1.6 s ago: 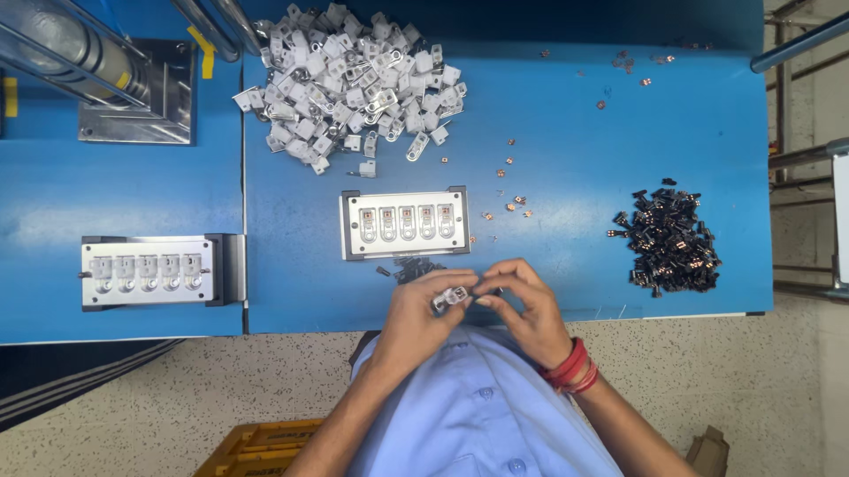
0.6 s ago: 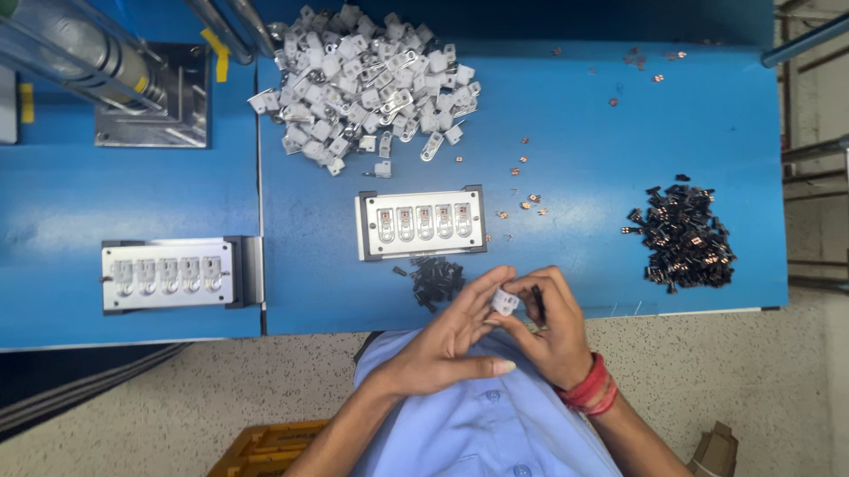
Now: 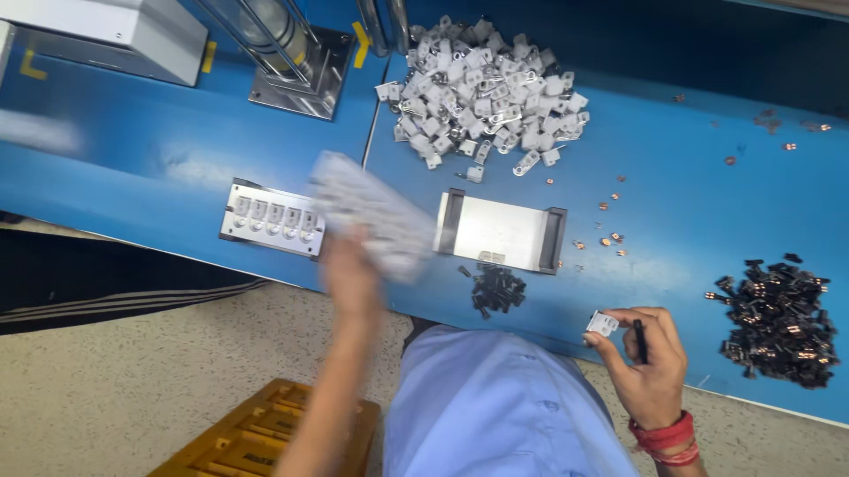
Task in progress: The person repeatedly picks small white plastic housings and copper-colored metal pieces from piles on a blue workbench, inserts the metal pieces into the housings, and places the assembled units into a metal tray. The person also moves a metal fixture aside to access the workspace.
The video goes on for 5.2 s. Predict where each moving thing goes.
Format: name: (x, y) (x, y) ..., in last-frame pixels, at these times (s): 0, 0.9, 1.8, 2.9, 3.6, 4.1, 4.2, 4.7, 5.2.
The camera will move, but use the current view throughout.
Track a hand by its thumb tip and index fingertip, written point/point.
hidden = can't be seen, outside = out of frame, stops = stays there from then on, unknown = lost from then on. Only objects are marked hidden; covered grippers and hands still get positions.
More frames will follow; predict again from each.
five-slot metal tray: (375, 216) (197, 217) stops
thin black pen-like tool: (639, 341) (567, 283) (645, 325) (653, 376) (670, 285) (654, 283) (651, 282) (635, 279) (649, 320)
white plastic housing with metal tab: (601, 325) (546, 285) (592, 324) stops
small black plunger with copper clip: hidden hidden hidden (608, 349) (610, 310) stops
small black plunger with copper clip: hidden hidden hidden hidden hidden (623, 339) (624, 343) (616, 290) (624, 292)
left hand: (360, 237)/(363, 226) (423, 302)/(445, 287) (548, 339)/(548, 334) (608, 355)/(605, 359) (562, 318)/(567, 304) (584, 340)/(589, 333) (592, 348)/(595, 337) (551, 299)/(533, 285) (566, 326)/(565, 317)
right hand: (589, 334)/(608, 312) (531, 294)/(556, 269) (610, 323)/(610, 310) (609, 366)/(621, 338) (644, 279)/(648, 268) (615, 351)/(624, 333) (614, 358)/(624, 340) (601, 298)/(613, 276) (605, 312)/(610, 299)

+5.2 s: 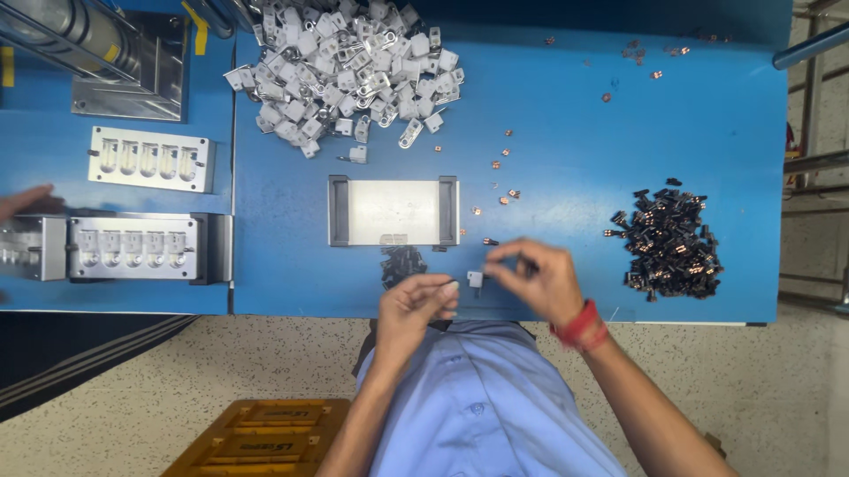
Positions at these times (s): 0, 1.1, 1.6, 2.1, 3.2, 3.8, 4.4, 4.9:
thin black pen-like tool: (527, 265) (511, 252) (520, 194) hidden (519, 171) (445, 155) (492, 229) (533, 294)
small black plunger with copper clip: hidden hidden hidden (489, 300) (480, 255) stops
small black plunger with copper clip: hidden hidden hidden hidden (442, 273) (456, 282) (508, 299) (503, 301)
left hand: (450, 288)/(451, 279) (446, 260)/(427, 250) (439, 259)/(428, 250) (477, 298)/(489, 296) (437, 281)/(441, 268) (454, 293)/(453, 280) (502, 302)/(482, 276) (292, 235)/(290, 215)
right hand: (487, 266)/(491, 252) (497, 262)/(495, 242) (488, 202)/(499, 192) (494, 308)/(497, 295) (483, 180)/(500, 172) (432, 166)/(430, 151) (516, 302)/(506, 288) (505, 315)/(506, 298)

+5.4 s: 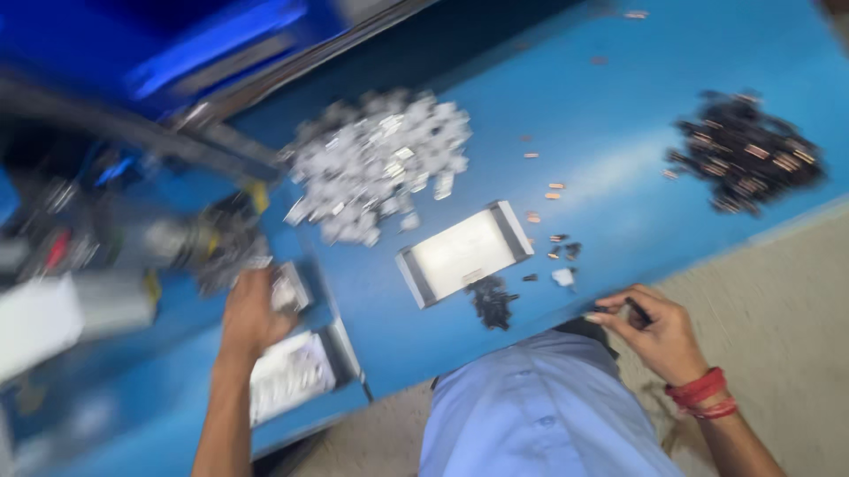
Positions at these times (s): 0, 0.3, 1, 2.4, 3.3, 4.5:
five-slot metal tray: (272, 291) (469, 251) (448, 266) stops
thin black pen-like tool: (637, 313) (638, 344) (688, 270) (574, 340) (556, 326) (611, 294)
white plastic housing with metal tab: (562, 277) (562, 277) (572, 285) (408, 285) stops
white plastic housing with metal tab: (409, 221) (409, 221) (409, 221) (399, 260) (503, 323) (425, 276)
small black plunger with copper clip: (596, 309) (599, 333) (648, 277) (528, 340) (509, 320) hidden
left hand: (292, 313)/(270, 265) (487, 292)/(478, 214) (578, 301)/(567, 277) (410, 253)/(390, 259) (516, 327)/(511, 300) (408, 266)/(399, 259)
right hand: (597, 320)/(601, 304) (593, 342)/(599, 329) (647, 288)/(648, 274) (525, 353)/(533, 337) (564, 333)/(552, 332) (596, 293)/(586, 284)

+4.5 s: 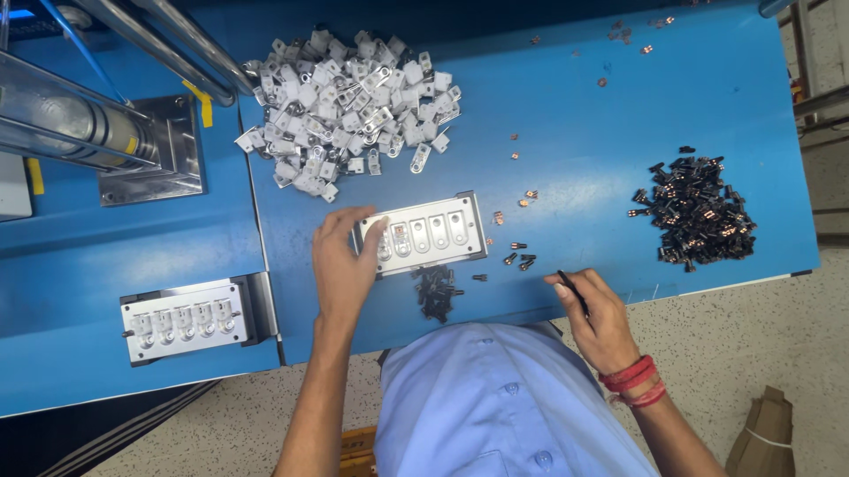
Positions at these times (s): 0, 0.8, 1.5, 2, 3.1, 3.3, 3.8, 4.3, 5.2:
thin black pen-like tool: (573, 291) (545, 284) (521, 324) (522, 316) (549, 285) (558, 310) (534, 309) (506, 322) (592, 292)
white plastic housing with metal tab: (419, 158) (427, 273) (455, 297) (454, 294) (419, 245) (412, 235) stops
white plastic housing with metal tab: (440, 142) (440, 142) (440, 142) (440, 142) (464, 223) (470, 278) (455, 302) (451, 296) (438, 235)
small black plunger with copper clip: (525, 265) (517, 275) (466, 291) hidden hidden hidden hidden hidden hidden
small black plunger with copper clip: (527, 257) (527, 257) (527, 257) (527, 257) (526, 273) (516, 299) (470, 294) hidden hidden
left hand: (383, 226)/(373, 216) (445, 278)/(440, 250) (465, 301)/(470, 277) (458, 299)/(460, 268) (479, 224)/(457, 214) (480, 285)/(471, 261) (472, 304)/(471, 281) (461, 304)/(473, 277) (445, 223)/(425, 185)
right hand: (560, 288)/(551, 278) (520, 281)/(527, 272) (525, 333)/(524, 323) (522, 327)/(523, 318) (525, 288)/(534, 275) (527, 315)/(520, 303) (506, 305)/(506, 293) (494, 332)/(497, 318) (587, 287)/(578, 275)

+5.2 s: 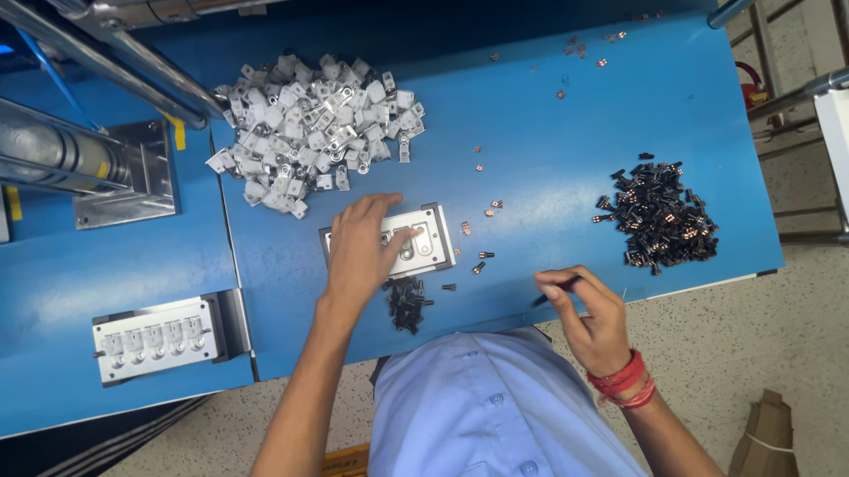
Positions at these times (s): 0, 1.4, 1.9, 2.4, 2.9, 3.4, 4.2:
five-slot metal tray: (386, 246) (386, 246) (386, 246) (386, 246) (371, 243) (52, 356) (70, 343)
thin black pen-like tool: (554, 291) (493, 274) (487, 313) (475, 292) (456, 250) (482, 260) (431, 291)
white plastic housing with metal tab: (348, 255) (348, 255) (348, 255) (348, 255) (324, 256) outside hidden
white plastic housing with metal tab: (364, 250) (364, 250) (364, 250) (364, 250) (350, 250) (21, 362) hidden
white plastic housing with metal tab: (380, 245) (380, 245) (380, 245) (380, 245) (371, 244) (50, 357) hidden
white plastic housing with metal tab: (405, 244) (397, 241) (397, 241) (397, 241) (389, 240) (72, 355) hidden
white plastic housing with metal tab: hidden (451, 288) (435, 297) (449, 294) (408, 235) (97, 349) hidden
small black plunger with copper clip: (479, 268) (464, 284) (442, 294) hidden hidden hidden hidden
left hand: (413, 233)/(393, 197) (461, 297)/(460, 270) (447, 304)/(450, 276) (444, 344)/(430, 271) (377, 258)/(374, 246) (40, 380)/(39, 370) (34, 386)/(59, 379)
right hand: (549, 287)/(541, 276) (466, 287)/(473, 275) (481, 322)/(478, 310) (452, 307)/(454, 279) (435, 267)/(437, 233) (460, 272)/(460, 242) (413, 301)/(416, 277)

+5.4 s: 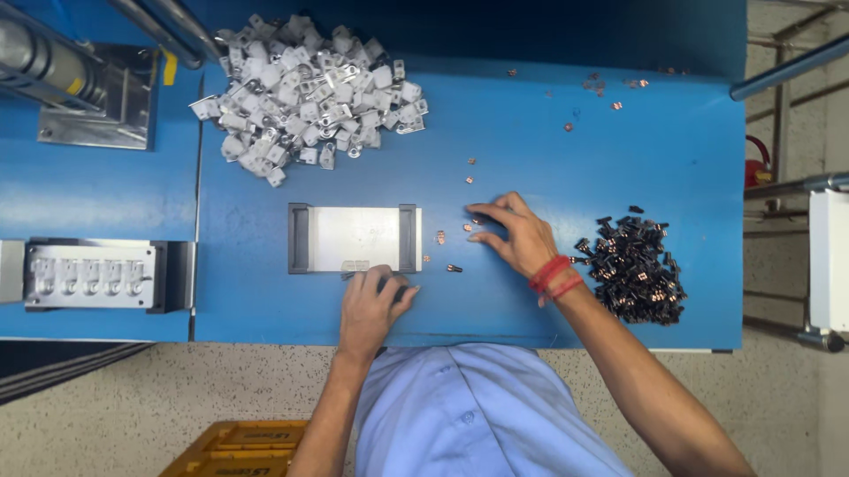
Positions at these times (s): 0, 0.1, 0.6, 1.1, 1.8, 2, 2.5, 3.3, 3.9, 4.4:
thin black pen-like tool: (491, 221) (491, 222) (499, 248) (470, 315) (482, 335) (477, 339) (486, 240) (500, 233) (472, 325) (466, 343)
small black plunger with copper clip: hidden hidden hidden (436, 317) (457, 332) (453, 334) (453, 265) stops
handful of small black plastic pieces: hidden hidden (339, 286) (412, 342) (422, 336) (421, 336) (406, 341) (419, 336) (409, 333) (404, 325)
left hand: (413, 289)/(402, 282) (406, 288)/(394, 284) (328, 265)/(344, 268) (425, 311)/(438, 305) (455, 332)/(455, 318) (453, 335)/(455, 322) (412, 313)/(433, 315) (450, 337)/(454, 326) (436, 336)/(436, 321) (433, 337)/(435, 323)
right hand: (475, 239)/(478, 211) (474, 234)/(477, 215) (478, 251)/(484, 238) (441, 328)/(444, 311) (462, 346)/(468, 330) (457, 353)/(466, 335) (459, 248)/(472, 228) (475, 236)/(479, 225) (444, 339)/(448, 320) (437, 348)/(447, 329)

